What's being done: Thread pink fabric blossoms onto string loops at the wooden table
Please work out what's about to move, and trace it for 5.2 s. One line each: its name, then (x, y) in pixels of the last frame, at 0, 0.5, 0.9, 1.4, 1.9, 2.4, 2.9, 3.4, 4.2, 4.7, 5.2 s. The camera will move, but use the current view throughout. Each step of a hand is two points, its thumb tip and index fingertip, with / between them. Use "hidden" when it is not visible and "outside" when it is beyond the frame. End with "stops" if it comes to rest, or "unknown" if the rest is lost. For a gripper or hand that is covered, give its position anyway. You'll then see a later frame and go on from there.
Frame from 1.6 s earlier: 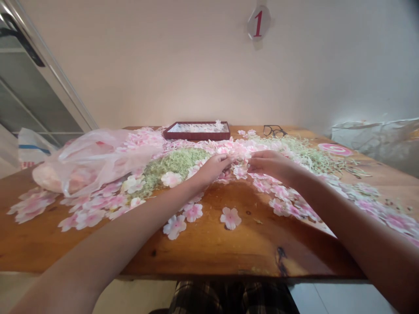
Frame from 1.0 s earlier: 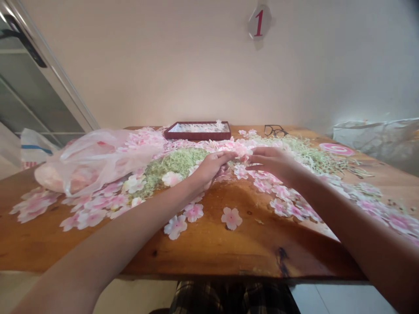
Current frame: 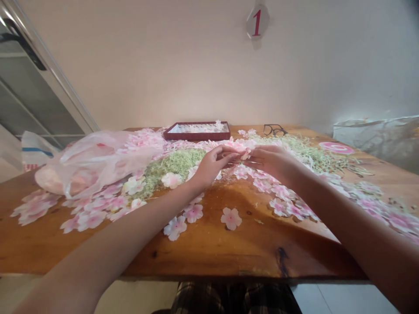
pink fabric blossom: (231, 219) (231, 219) (231, 219) (231, 219) (231, 219) (231, 219) (241, 170) (247, 155) (239, 166) stops
left hand: (237, 155)/(238, 153) (238, 154)/(238, 153) (238, 155)/(238, 154) (239, 157)/(239, 156) (231, 152)/(235, 156) (223, 150)/(229, 158) (222, 149)/(227, 157) (227, 153)/(231, 161) (238, 163)/(237, 166) (237, 162)/(234, 159) (238, 161)/(237, 158)
right hand: (249, 151)/(249, 157) (247, 154)/(248, 162) (246, 155)/(246, 162) (245, 156)/(247, 164) (251, 156)/(252, 160) (236, 192)/(234, 186) (233, 172)/(243, 177) (251, 161)/(259, 166) (241, 168)/(246, 171) (250, 157)/(252, 160) (244, 158)/(243, 165)

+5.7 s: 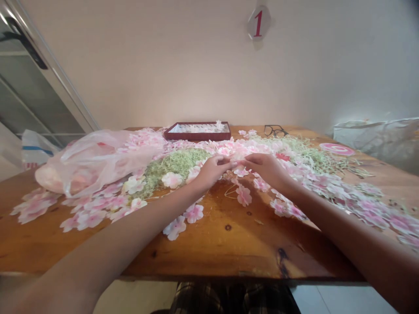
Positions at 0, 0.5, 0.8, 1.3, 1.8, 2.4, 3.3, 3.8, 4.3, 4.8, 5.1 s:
pink fabric blossom: (238, 162) (237, 164) (232, 161) (233, 160) (232, 160) (229, 159) (236, 161) (237, 160) (240, 160) (242, 163) (250, 158)
left hand: (238, 162)/(234, 164) (237, 162)/(231, 165) (232, 160)/(227, 164) (231, 160)/(225, 164) (232, 159)/(228, 162) (231, 160)/(226, 163) (238, 160)/(233, 164) (237, 156)/(238, 163) (240, 164)/(239, 165) (241, 163)/(239, 165) (239, 193)/(236, 193)
right hand: (241, 161)/(246, 170) (243, 161)/(245, 170) (243, 169)/(242, 170) (243, 163)/(243, 165) (243, 173)/(246, 175) (245, 179)/(241, 182) (243, 162)/(243, 161) (242, 163)/(244, 160) (242, 160)/(242, 155) (241, 166)/(248, 170) (249, 158)/(253, 163)

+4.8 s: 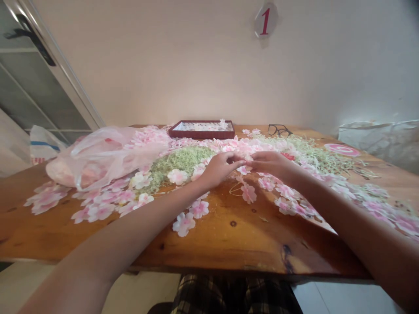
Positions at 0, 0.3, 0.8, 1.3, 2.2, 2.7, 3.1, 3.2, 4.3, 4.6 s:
pink fabric blossom: (247, 160) (255, 156) (251, 155) (248, 155) hidden hidden hidden hidden hidden hidden
pink fabric blossom: (249, 194) (248, 193) (251, 183) (244, 168) (243, 168) (236, 171) (237, 164) (237, 165) (242, 166) (242, 166)
pale green string loop: (236, 188) (237, 189) (241, 176) (240, 160) (241, 160) (241, 162) hidden hidden hidden hidden
left hand: (247, 161)/(244, 163) (244, 190)/(240, 190) (240, 179)/(243, 179) (243, 158)/(241, 163) (242, 159)/(240, 162) (242, 159)/(239, 163) (245, 159)/(239, 158) (245, 159)/(239, 159) (238, 155)/(238, 156) (244, 158)/(242, 156)
right hand: (247, 164)/(253, 167) (254, 156)/(258, 161) (253, 159)/(257, 162) (249, 156)/(253, 161) (246, 158)/(250, 166) (243, 162)/(248, 169) (247, 155)/(252, 165) (246, 155)/(252, 165) (251, 154)/(248, 155) (244, 162)/(246, 162)

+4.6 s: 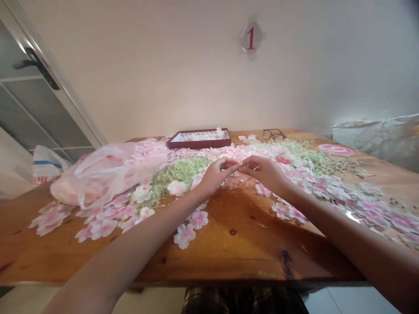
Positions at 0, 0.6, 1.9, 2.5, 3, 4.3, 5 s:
pink fabric blossom: hidden hidden hidden hidden hidden (241, 168) (233, 188)
left hand: (240, 166)/(237, 164) (237, 184)/(234, 181) (243, 192)/(262, 192) (205, 146)/(212, 141) (201, 216)/(208, 205) (228, 171)/(232, 174) (235, 181)/(232, 183)
right hand: (240, 170)/(242, 169) (252, 170)/(254, 174) unknown

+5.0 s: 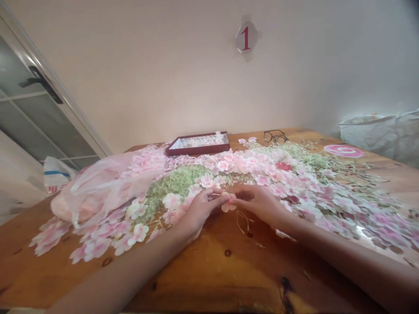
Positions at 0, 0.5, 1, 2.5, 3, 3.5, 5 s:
pink fabric blossom: (228, 202) (230, 192) (238, 204) (231, 198) stops
left hand: (230, 196)/(228, 197) (223, 189)/(223, 193) (234, 200)/(234, 201) (230, 198)/(226, 199) stops
right hand: (232, 197)/(233, 200) (238, 191)/(241, 199) (238, 195)/(240, 200) (250, 179)/(247, 178) (250, 180)/(250, 183) (254, 181)/(249, 177) (251, 179)/(249, 178)

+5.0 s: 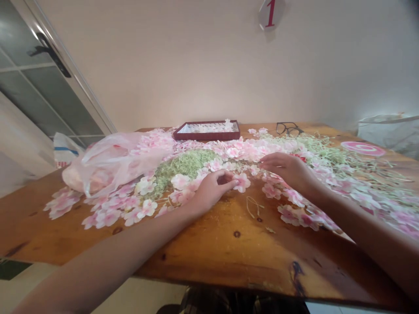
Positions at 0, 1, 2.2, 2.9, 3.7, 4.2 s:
pink fabric blossom: (241, 182) (240, 181) (242, 175) (242, 177) (246, 180) (252, 171)
left hand: (239, 182)/(234, 183) (240, 179)/(236, 181) (235, 175)/(239, 174) (238, 178)/(239, 178) (242, 186)/(242, 186) (252, 210)/(266, 211)
right hand: (263, 166)/(261, 165) (248, 179)/(245, 168) (249, 174)/(250, 167) (249, 175)/(248, 169) (246, 185)/(246, 189) (251, 171)/(258, 181)

